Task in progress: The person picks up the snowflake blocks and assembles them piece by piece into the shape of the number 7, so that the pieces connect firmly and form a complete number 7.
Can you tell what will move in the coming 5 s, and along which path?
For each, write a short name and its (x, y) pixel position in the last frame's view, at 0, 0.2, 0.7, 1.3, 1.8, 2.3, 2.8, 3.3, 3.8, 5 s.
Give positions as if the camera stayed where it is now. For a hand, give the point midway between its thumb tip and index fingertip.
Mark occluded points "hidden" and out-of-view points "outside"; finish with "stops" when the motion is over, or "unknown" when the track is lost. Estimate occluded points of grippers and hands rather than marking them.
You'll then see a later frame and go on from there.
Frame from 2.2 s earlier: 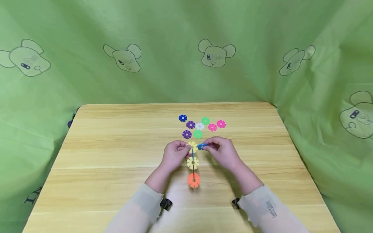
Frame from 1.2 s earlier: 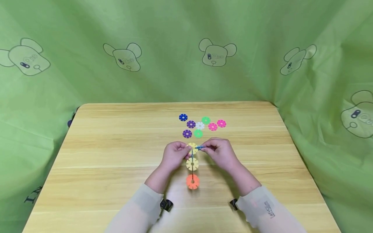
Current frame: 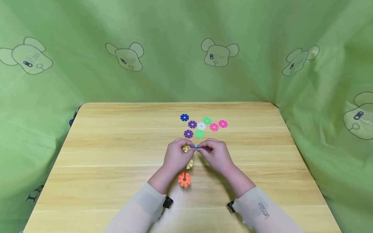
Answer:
bright pink snowflake block: (223, 124) (223, 124) (223, 124) (223, 124) (223, 123) (225, 127) (223, 131) (218, 134) (208, 144) (203, 148)
right hand: (207, 148) (212, 144) (234, 124) (234, 122) (232, 123) (235, 126) (235, 130) (228, 132) (219, 141) (214, 145)

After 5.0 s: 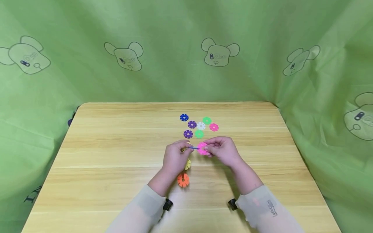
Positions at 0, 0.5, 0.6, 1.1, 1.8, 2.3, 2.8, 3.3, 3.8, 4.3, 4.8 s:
pink snowflake block: (214, 127) (214, 127) (214, 127) (214, 127) (214, 127) (214, 128) (215, 128) (216, 132) (212, 139) (209, 144) (206, 146)
right hand: (214, 145) (213, 146) (212, 146) (211, 145) (225, 125) (224, 126) (224, 128) (226, 130) (223, 137) (220, 144) (218, 145)

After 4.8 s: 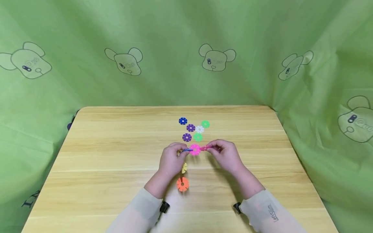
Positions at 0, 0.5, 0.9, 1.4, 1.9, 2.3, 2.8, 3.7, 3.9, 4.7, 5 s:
multicolored snowflake block chain: (184, 168) (184, 168) (185, 169) (185, 170) (176, 183) (171, 185) stops
pink snowflake block: (205, 148) (204, 148) (203, 150) (201, 152) (198, 153) (193, 152) stops
green snowflake block: (198, 137) (198, 137) (198, 137) (198, 137) (198, 137) (198, 137) (198, 137) (201, 138) (204, 139) (203, 149) (202, 150)
left hand: (197, 149) (198, 150) (199, 151) (199, 151) (205, 152) (199, 151) stops
right hand: (216, 147) (214, 148) (214, 149) (213, 151) (209, 153) (211, 142) (209, 135) (210, 138) (214, 138) (214, 145) (213, 146)

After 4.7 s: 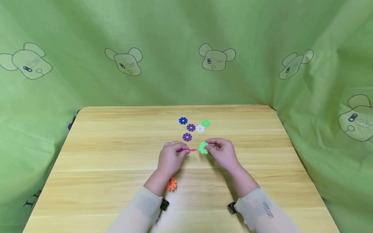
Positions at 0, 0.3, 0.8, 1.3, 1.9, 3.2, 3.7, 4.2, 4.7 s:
multicolored snowflake block chain: (173, 183) (173, 183) (173, 182) (173, 183) (170, 186) (164, 184) stops
pink snowflake block: (192, 150) (192, 150) (193, 150) (195, 151) (192, 154) (182, 150) stops
green snowflake block: (203, 148) (202, 150) (201, 151) (201, 152) (196, 154) (188, 149) stops
purple snowflake block: (187, 137) (187, 137) (187, 137) (187, 137) (187, 137) (188, 136) (192, 138) (197, 142) (197, 146)
left hand: (198, 149) (199, 149) (200, 149) (202, 150) (200, 152) (192, 149) stops
right hand: (215, 144) (213, 146) (212, 147) (212, 147) (206, 149) (198, 136) (203, 138) (208, 142) (209, 146)

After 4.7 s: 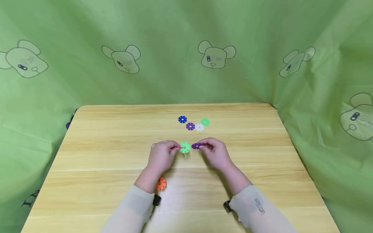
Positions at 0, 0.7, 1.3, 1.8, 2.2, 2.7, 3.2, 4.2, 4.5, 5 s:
multicolored snowflake block chain: (162, 183) (163, 183) (165, 183) (159, 155) (156, 158) (154, 159) stops
green snowflake block: (185, 148) (186, 148) (188, 150) (191, 151) (187, 156) (185, 157) (184, 157) stops
purple snowflake block: (196, 146) (195, 147) (194, 150) (195, 151) (193, 151) (190, 152) (189, 152) (187, 151) stops
green snowflake block: (205, 122) (205, 122) (205, 122) (205, 122) (205, 122) (205, 122) (205, 122) (210, 130) (210, 133) (201, 145)
left hand: (189, 147) (191, 148) (193, 149) (200, 150) (199, 150) (197, 151) (196, 152) (194, 150) stops
right hand: (208, 145) (205, 146) (206, 149) (207, 149) (208, 148) (220, 124) (217, 121) (222, 128) (221, 132) (213, 142)

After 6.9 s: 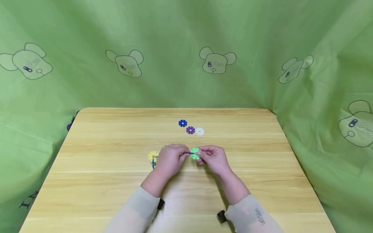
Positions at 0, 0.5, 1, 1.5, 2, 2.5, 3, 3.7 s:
white snowflake block: (200, 131) (200, 131) (199, 131) (200, 132) (202, 138) (203, 150) (200, 152) (200, 153)
right hand: (207, 150) (213, 133) (210, 130) (210, 131) (213, 136) (214, 148) (211, 151) (210, 152)

